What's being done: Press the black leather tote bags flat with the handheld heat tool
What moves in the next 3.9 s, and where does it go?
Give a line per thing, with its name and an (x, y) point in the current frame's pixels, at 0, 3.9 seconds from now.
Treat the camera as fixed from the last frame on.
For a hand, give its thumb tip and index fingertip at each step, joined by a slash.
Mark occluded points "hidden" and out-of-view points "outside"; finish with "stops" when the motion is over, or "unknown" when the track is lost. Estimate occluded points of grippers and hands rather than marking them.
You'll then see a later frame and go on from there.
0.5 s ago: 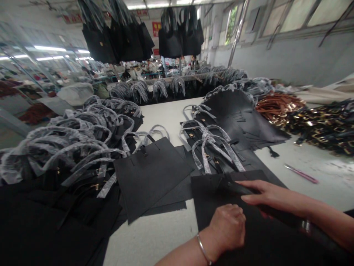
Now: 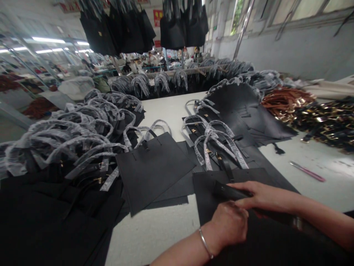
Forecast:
black handheld heat tool with hose: (249, 202) (209, 178)
black leather tote bag with wrapped handles: (239, 218) (168, 184)
left hand: (245, 222)/(244, 220) (168, 151)/(165, 145)
right hand: (237, 206)/(225, 189) (201, 181)/(199, 164)

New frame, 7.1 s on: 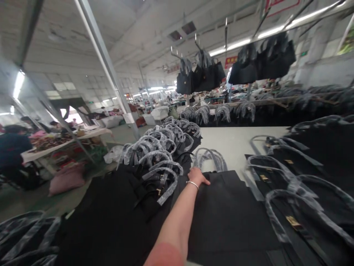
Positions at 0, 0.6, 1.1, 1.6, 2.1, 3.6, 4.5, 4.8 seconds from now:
black leather tote bag with wrapped handles: (221, 214) (209, 178) (203, 160) (208, 162) stops
left hand: (209, 185)/(196, 168) (220, 166)/(214, 158) (223, 170)/(217, 162) outside outside unknown

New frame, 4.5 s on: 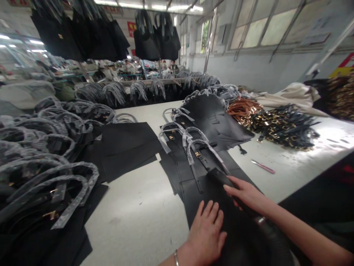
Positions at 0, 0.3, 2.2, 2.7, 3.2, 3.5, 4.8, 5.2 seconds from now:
black handheld heat tool with hose: (232, 191) (222, 203) hidden hidden hidden (219, 204) hidden hidden
black leather tote bag with wrapped handles: (227, 208) (227, 208) (227, 208) (227, 208) (227, 208) (224, 209) (209, 181) (209, 181)
right hand: (226, 187)/(223, 182) (213, 200)/(207, 193) unknown

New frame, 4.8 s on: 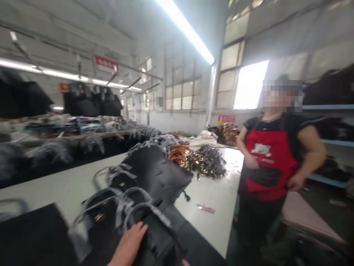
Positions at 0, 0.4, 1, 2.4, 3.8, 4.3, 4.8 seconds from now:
black handheld heat tool with hose: hidden hidden hidden outside (205, 247) (210, 228) (211, 230)
black leather tote bag with wrapped handles: (163, 255) (163, 255) (163, 255) outside outside stops

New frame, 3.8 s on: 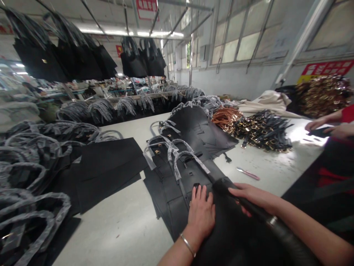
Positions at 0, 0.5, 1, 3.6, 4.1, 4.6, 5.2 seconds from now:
black handheld heat tool with hose: (243, 199) (252, 189) (254, 191) hidden (235, 256) (226, 243) (197, 233)
black leather tote bag with wrapped handles: (216, 218) (216, 218) (216, 218) hidden (180, 265) stops
right hand: (226, 187)/(228, 192) (235, 176)/(236, 179) (235, 178)/(238, 182) unknown

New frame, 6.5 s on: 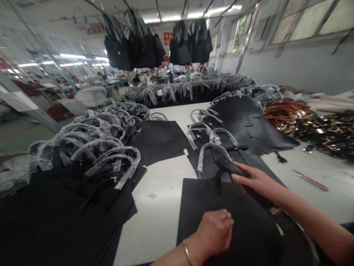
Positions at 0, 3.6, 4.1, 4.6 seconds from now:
black handheld heat tool with hose: (244, 181) hidden hidden (278, 201)
black leather tote bag with wrapped handles: (224, 220) (160, 136) (165, 136) (165, 136)
left hand: (231, 230)/(236, 228) (158, 110)/(148, 106) (180, 144)/(177, 140) (247, 171)/(242, 160)

